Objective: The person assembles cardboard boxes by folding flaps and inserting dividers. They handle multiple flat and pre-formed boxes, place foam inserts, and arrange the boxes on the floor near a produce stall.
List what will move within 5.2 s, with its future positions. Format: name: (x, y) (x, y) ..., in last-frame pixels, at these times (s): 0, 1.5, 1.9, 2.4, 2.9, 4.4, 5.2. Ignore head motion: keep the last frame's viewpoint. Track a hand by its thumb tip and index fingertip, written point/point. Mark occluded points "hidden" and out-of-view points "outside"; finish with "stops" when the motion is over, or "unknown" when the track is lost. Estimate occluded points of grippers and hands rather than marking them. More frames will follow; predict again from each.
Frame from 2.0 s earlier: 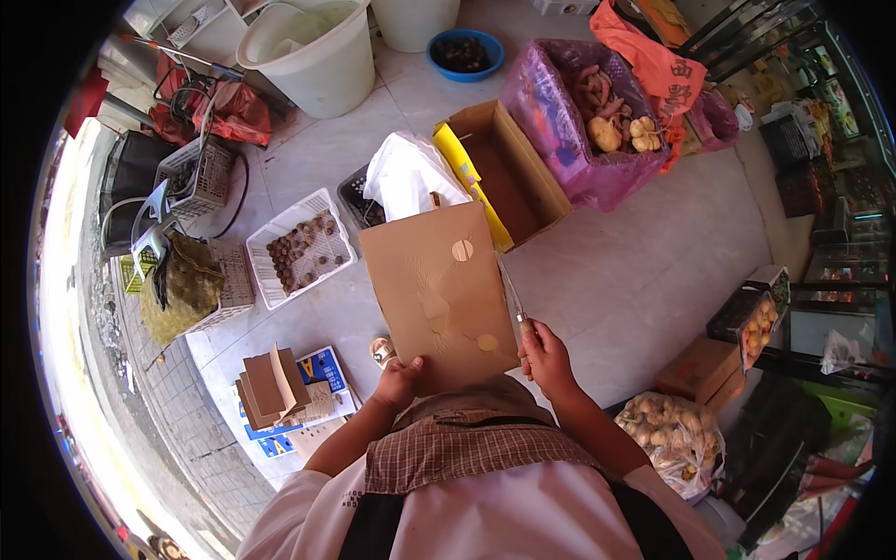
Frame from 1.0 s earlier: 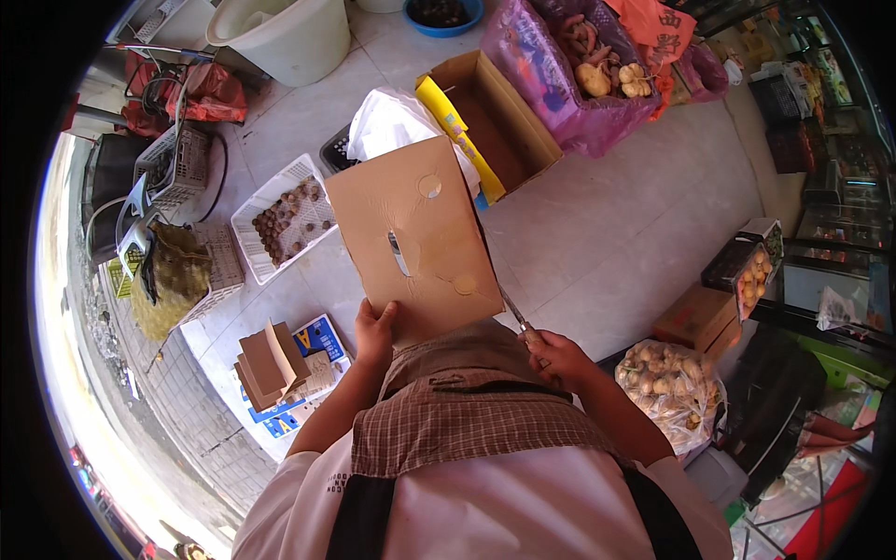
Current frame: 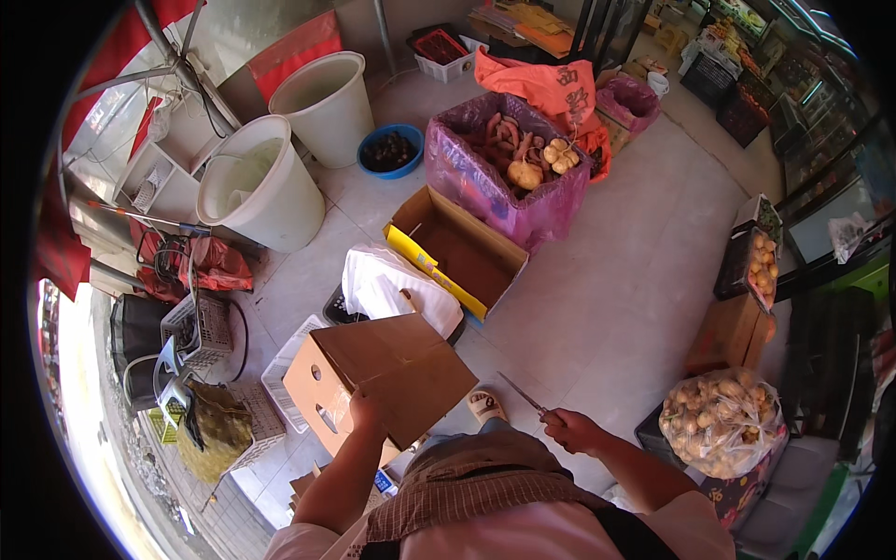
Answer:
brown cardboard box with holes: (378, 381) (315, 384) (314, 385) (306, 389) (325, 388) (323, 370) (313, 407)
long knife: (529, 400) (340, 413) (326, 411) (297, 399) (491, 433) (510, 379) (511, 395)
left hand: (372, 391)/(375, 387) (243, 370)/(248, 368) (231, 370)/(232, 374) (228, 372)/(226, 378) (224, 364)/(229, 375) (161, 379)/(170, 378) (172, 413)/(181, 407)
right hand: (540, 429)/(539, 424) (362, 437)/(354, 410) (356, 440)/(347, 414) (336, 434)/(327, 407) (510, 456)/(513, 443) (502, 409)/(515, 407) (514, 419)/(524, 413)

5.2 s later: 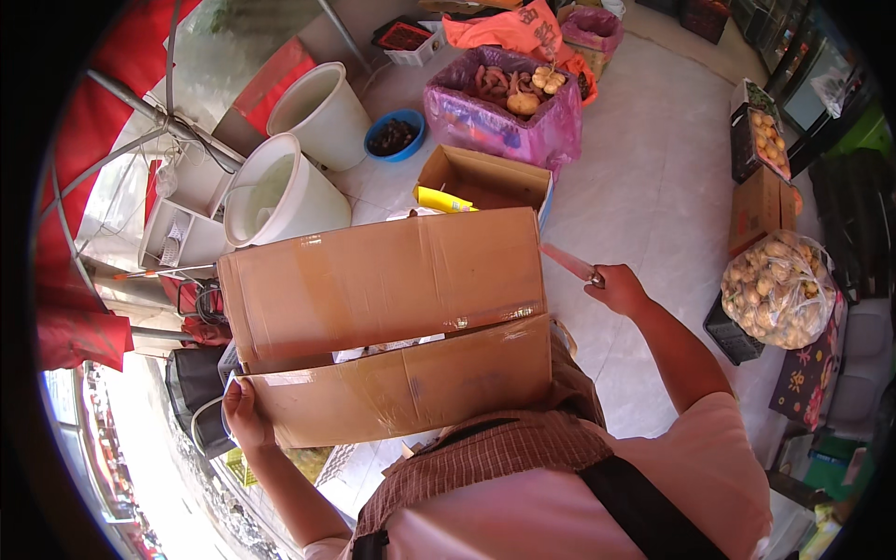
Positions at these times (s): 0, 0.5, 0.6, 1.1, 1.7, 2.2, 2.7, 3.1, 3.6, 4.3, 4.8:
brown cardboard box with holes: (392, 329) (401, 317) (404, 322) (431, 293) (463, 224) (449, 269) (464, 300) (463, 339) (438, 468) (458, 494) (458, 494)
long knife: (577, 266) (580, 359) (613, 308) (548, 323) hidden hidden (477, 227) (544, 199) (456, 348) (479, 433) (512, 290)
left hand: (242, 377)/(251, 368) (254, 376)/(264, 374) (274, 389)/(284, 385) (474, 378)/(475, 370) (572, 323)/(569, 314) (502, 321)/(488, 320) (519, 300)/(505, 304) (361, 382)/(363, 394) (290, 530)/(297, 536) (561, 549)/(565, 552) (417, 515)/(420, 513)
right hand: (588, 289)/(595, 282) (600, 363)/(603, 357) (614, 332)/(622, 329) (572, 336)/(571, 336) (526, 302)/(533, 295) (499, 236)/(501, 232) (511, 221)/(498, 215) (569, 213)/(553, 222) (479, 364)/(465, 363) (490, 419)/(486, 412) (527, 304)/(535, 299)

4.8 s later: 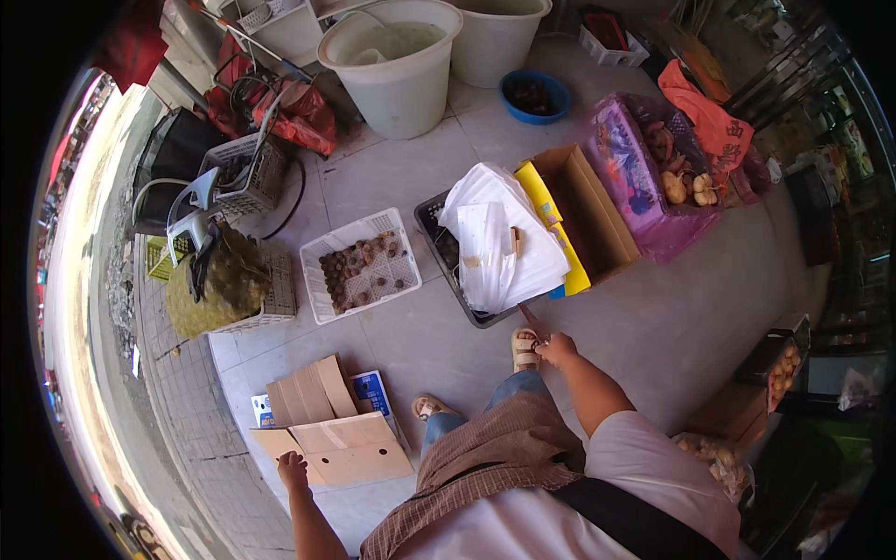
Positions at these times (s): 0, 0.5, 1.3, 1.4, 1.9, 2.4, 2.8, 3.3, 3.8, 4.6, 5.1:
long knife: (535, 326) (614, 288) (666, 339) (682, 342) (614, 374) (657, 437) (664, 439) (657, 412) (650, 422) (650, 421) (634, 459)
blue and yellow pineapple box: (577, 218) (577, 218) (625, 278) (642, 294) (675, 387) (639, 429) (628, 414) (624, 413) stops
left hand: (295, 452)/(298, 452) (488, 401)/(482, 394) (467, 399)/(463, 396) (468, 402)/(462, 399) (480, 453)/(472, 447) (606, 469)/(621, 444) (614, 447)/(630, 420) (611, 449)/(631, 435) (599, 467)/(622, 452) stops
right hand: (538, 349)/(547, 350) (601, 288)/(604, 303) (649, 346)/(652, 350) (668, 352)/(670, 356) (618, 396)/(626, 391) (648, 454)/(656, 451) (665, 450)/(667, 440) (660, 421)/(658, 414) (653, 434)/(650, 431) (649, 429)/(643, 433) (629, 473)/(635, 462)

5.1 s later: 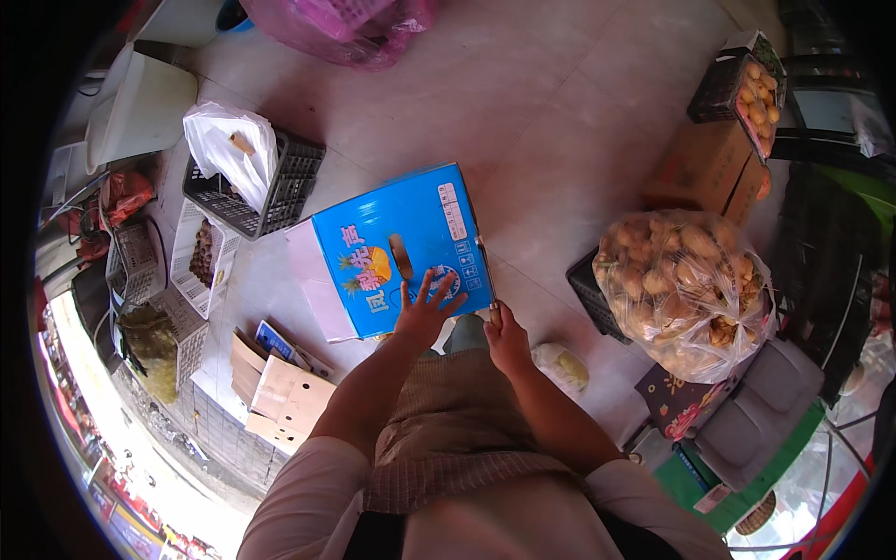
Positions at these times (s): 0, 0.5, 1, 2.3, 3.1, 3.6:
long knife: (491, 297) (475, 218) (500, 322) (572, 327) (260, 397) (169, 441)
blue and yellow pineapple box: (395, 255) (392, 247) (398, 247) (392, 266) (240, 353) (188, 447)
left hand: (434, 318)/(464, 295) (429, 319)/(461, 292) (427, 320)/(455, 294) (457, 252)/(449, 251) (157, 380)/(157, 386) (123, 419)/(121, 409)
right hand: (489, 323)/(499, 301) (472, 232)/(473, 234) (500, 345)/(506, 334) (571, 365)/(570, 354) (337, 454)/(316, 411) (246, 492)/(228, 476)

